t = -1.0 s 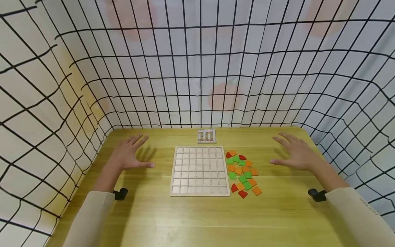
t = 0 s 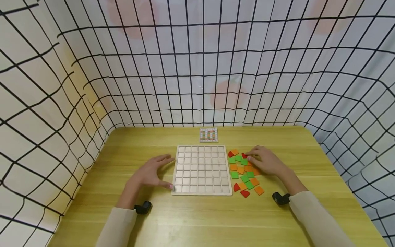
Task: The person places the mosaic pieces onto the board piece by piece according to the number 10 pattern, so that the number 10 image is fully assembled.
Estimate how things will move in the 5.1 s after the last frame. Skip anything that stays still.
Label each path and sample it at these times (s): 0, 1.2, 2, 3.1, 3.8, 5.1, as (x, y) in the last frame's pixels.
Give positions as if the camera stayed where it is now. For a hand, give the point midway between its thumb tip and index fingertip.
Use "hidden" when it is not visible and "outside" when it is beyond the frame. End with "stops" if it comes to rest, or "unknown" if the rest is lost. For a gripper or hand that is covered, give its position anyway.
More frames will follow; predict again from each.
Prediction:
red quarter-circle tile: (244, 156) (243, 152) (221, 151) (214, 154) stops
right hand: (249, 156) (244, 153) (222, 153) (215, 154) (239, 154) (256, 162)

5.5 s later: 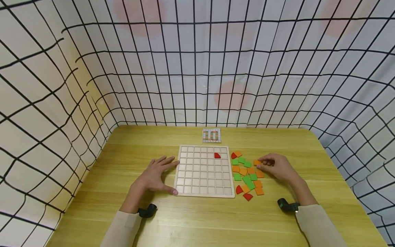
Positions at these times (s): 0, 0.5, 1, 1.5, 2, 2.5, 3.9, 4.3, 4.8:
orange square tile: (257, 163) (247, 157) (231, 154) (215, 154) (212, 155) stops
right hand: (260, 163) (250, 159) (233, 156) (217, 155) (213, 155) (213, 155) (240, 154) (236, 153) (236, 153)

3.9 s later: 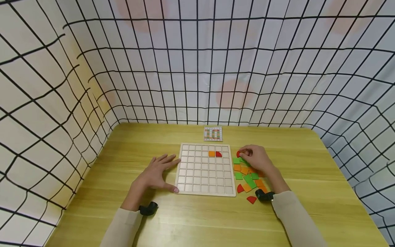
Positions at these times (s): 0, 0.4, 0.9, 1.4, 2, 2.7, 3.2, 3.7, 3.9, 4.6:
red quarter-circle tile: (238, 154) (234, 153) (235, 152) (235, 152) (224, 153) (206, 153) stops
right hand: (241, 153) (238, 152) (237, 152) (238, 151) (226, 153) (209, 153) (207, 153) (208, 154) (209, 153) (233, 153)

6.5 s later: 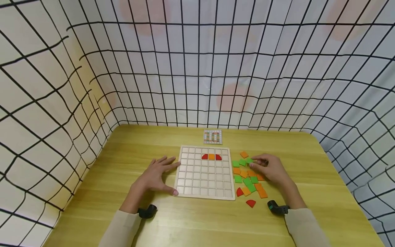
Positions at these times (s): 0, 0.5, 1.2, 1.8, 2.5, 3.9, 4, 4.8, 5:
green square tile: (249, 161) (229, 161) (219, 162) stops
green square tile: (243, 163) hidden hidden hidden hidden (249, 163) (249, 163) (232, 160) (224, 160)
right hand: (252, 162) (233, 162) (222, 163) (222, 164) (242, 162) (254, 164) (254, 164) (235, 161) (228, 162)

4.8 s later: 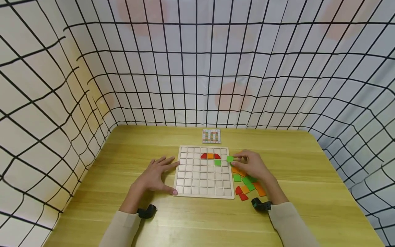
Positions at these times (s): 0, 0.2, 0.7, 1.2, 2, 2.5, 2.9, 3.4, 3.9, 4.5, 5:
green square tile: (230, 159) (223, 159) (209, 161) (204, 161) stops
orange square tile: (260, 176) (260, 176) (260, 176) (260, 176) (260, 176) (260, 175) (260, 175) (260, 175) (261, 173) (262, 172) (245, 167)
right hand: (234, 160) (227, 161) (213, 161) (208, 161) (211, 161) (234, 161) (249, 164) (262, 170) (264, 173) (264, 173) (248, 170)

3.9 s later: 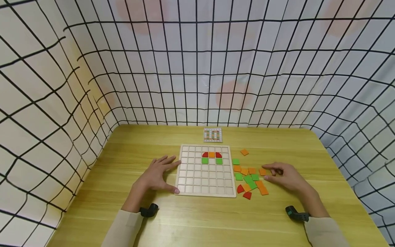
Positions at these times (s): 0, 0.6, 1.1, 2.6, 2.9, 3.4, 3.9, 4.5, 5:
orange square tile: (263, 172) (263, 171) (247, 166) (220, 168) stops
right hand: (266, 172) (266, 171) (250, 168) (222, 168) (222, 167) (241, 168) (259, 178) (271, 182) (272, 188)

